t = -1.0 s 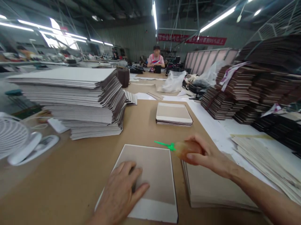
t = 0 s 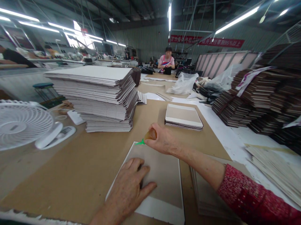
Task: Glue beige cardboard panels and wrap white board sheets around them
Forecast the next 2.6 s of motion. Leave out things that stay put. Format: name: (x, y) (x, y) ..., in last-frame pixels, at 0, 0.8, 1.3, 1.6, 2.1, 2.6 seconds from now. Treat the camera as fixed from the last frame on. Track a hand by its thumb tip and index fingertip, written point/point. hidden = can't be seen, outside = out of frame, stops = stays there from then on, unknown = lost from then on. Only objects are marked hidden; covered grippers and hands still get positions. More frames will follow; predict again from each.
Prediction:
amber glue bottle with green nozzle: (150, 136) (144, 133) (143, 133) (142, 132) (149, 132) (167, 136)
right hand: (147, 140)/(150, 132) (145, 136)/(145, 129) (143, 136)/(143, 129) (143, 136)/(142, 128) (151, 136)/(148, 128) (169, 141)/(166, 132)

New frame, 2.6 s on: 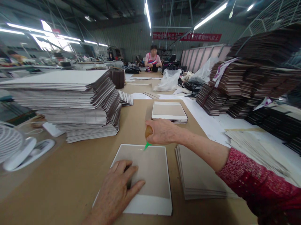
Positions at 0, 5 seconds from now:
amber glue bottle with green nozzle: (149, 133) (217, 130)
left hand: (141, 182)/(139, 169) (139, 159)/(142, 156)
right hand: (151, 138)/(149, 130) (204, 167)/(209, 178)

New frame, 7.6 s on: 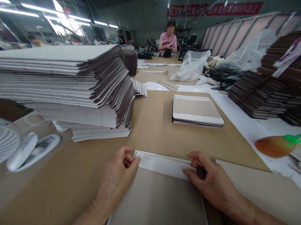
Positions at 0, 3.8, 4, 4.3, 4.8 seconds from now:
left hand: (138, 157)/(131, 152) (145, 190)/(153, 186) (146, 188)/(153, 184) (149, 186)/(151, 167) (147, 182)/(147, 168)
right hand: (188, 168)/(188, 159) (203, 189)/(191, 176) (203, 189)/(191, 176) (202, 188)/(191, 176) (202, 186)/(191, 175)

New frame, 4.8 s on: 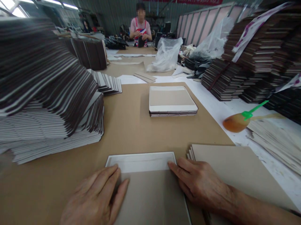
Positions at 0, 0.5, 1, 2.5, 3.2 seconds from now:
left hand: (124, 186)/(122, 172) (122, 187)/(123, 176) (123, 186)/(121, 177) (128, 206)/(123, 214) (110, 183)/(117, 177)
right hand: (179, 175)/(169, 166) (180, 175)/(169, 166) (185, 171)/(178, 172) (119, 184)/(113, 165) (119, 188)/(113, 167)

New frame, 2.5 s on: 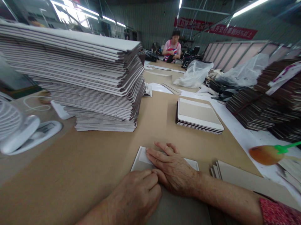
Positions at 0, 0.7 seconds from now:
left hand: (157, 195)/(154, 200) (145, 169)/(150, 166)

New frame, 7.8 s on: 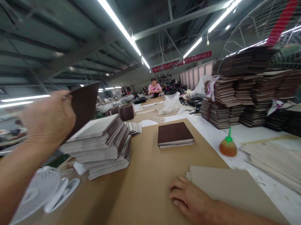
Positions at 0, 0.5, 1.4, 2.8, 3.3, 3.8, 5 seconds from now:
plain white sheet with brown back: hidden (136, 217) (144, 214) stops
right hand: (177, 202)/(172, 202) (178, 183)/(174, 184) (222, 213)/(214, 209) outside unknown

